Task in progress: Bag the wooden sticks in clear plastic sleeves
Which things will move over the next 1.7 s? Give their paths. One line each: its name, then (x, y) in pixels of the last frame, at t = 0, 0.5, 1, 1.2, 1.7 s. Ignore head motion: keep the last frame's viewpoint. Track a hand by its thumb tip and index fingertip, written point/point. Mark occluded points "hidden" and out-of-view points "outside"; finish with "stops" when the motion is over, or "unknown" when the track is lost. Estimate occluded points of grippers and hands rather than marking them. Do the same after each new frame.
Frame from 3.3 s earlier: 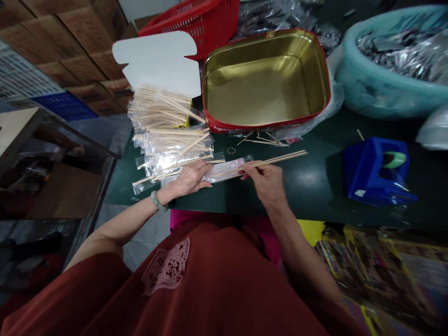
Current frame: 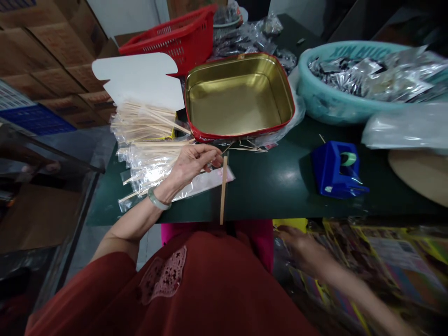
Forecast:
small bunch of wooden sticks: (223, 190) (233, 193) (235, 205) stops
clear plastic sleeve: (221, 189) (229, 191) (230, 202) stops
left hand: (220, 151)/(222, 155) (242, 150)/(236, 160) (238, 166)/(238, 161) (235, 167)/(239, 158) (230, 168)/(235, 172)

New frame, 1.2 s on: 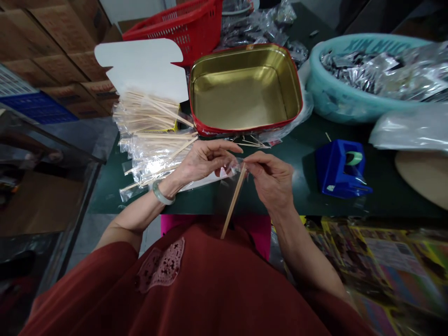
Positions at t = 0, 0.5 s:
left hand: (237, 159)/(241, 151) (232, 161)/(237, 165)

